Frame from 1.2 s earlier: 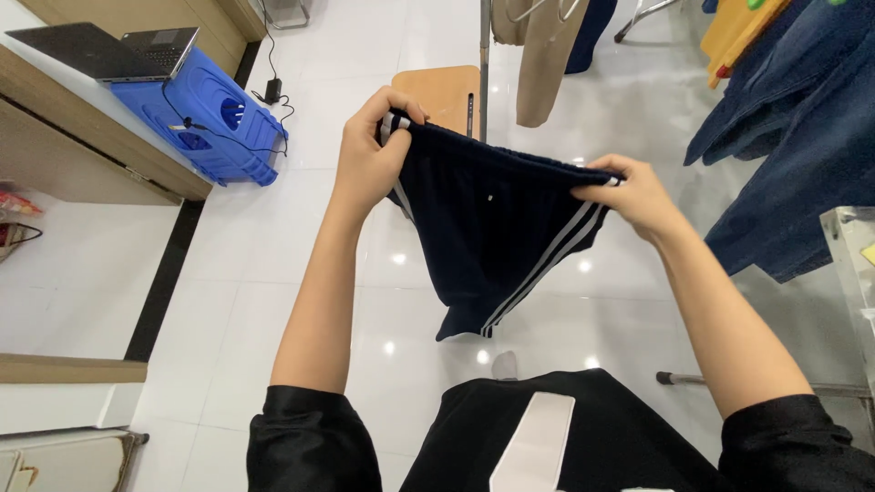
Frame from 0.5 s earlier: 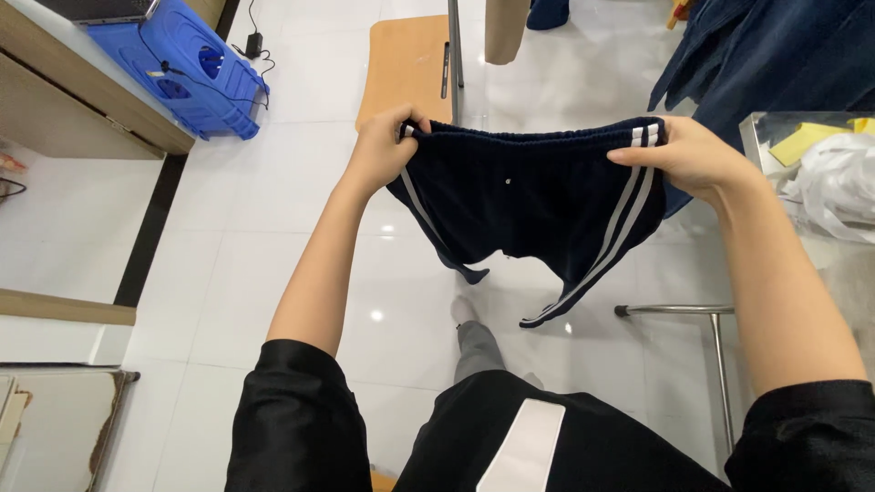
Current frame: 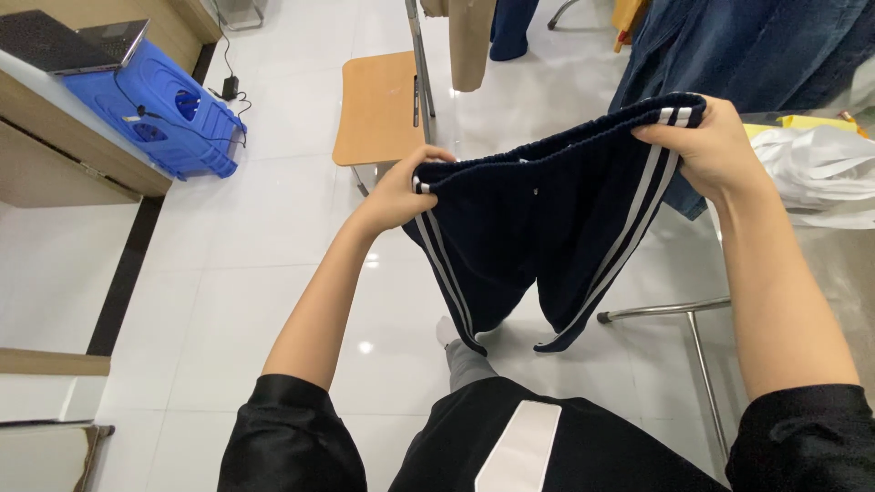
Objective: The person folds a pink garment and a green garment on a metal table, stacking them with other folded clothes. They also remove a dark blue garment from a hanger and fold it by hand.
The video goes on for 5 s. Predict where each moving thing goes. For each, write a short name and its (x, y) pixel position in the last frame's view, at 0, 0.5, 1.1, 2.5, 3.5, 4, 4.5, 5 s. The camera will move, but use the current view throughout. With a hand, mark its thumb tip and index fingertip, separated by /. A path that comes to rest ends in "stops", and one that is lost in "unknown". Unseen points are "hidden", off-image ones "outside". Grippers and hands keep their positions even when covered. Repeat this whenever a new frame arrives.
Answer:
navy shorts with white stripes: (544, 219) (547, 215) (527, 205) (534, 250) (641, 274) (723, 365) outside outside
left hand: (420, 198)/(451, 162) (446, 187)/(456, 179) (473, 167)/(473, 165) (571, 200)/(514, 130) (634, 237)/(628, 141) (850, 380)/outside (617, 347)/(617, 366) (686, 405)/(682, 429)
right hand: (634, 135)/(639, 118) (650, 152)/(646, 131) (580, 110)/(582, 120) (565, 172)/(555, 147) (697, 243)/(724, 199) (820, 388)/outside outside outside

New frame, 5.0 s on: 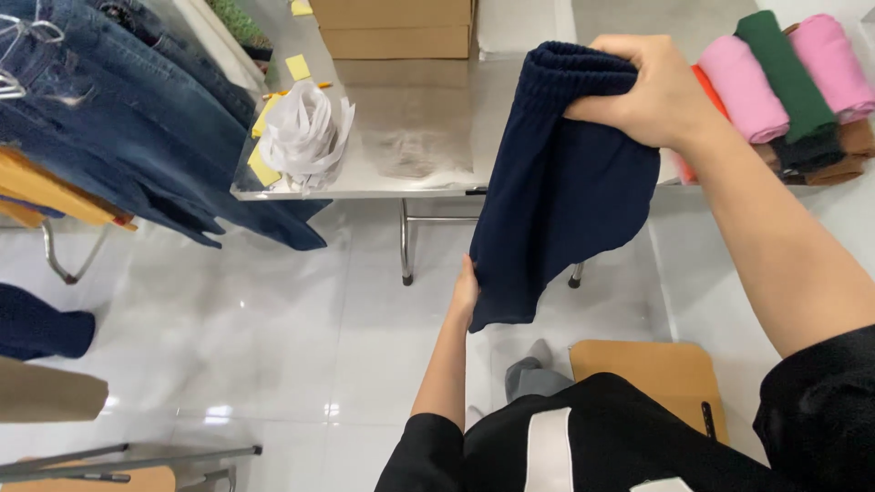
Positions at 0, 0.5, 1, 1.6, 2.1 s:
navy shorts with white stripes: (563, 184) (615, 187) (628, 191) (609, 225) (603, 193)
left hand: (466, 256)/(485, 259) (534, 242)/(548, 240) (530, 242)/(543, 244) (490, 247)/(490, 230) (476, 220)/(475, 205)
right hand: (566, 108)/(594, 97) (635, 100)/(652, 92) (660, 101)/(675, 82) (643, 158)/(665, 117) unknown

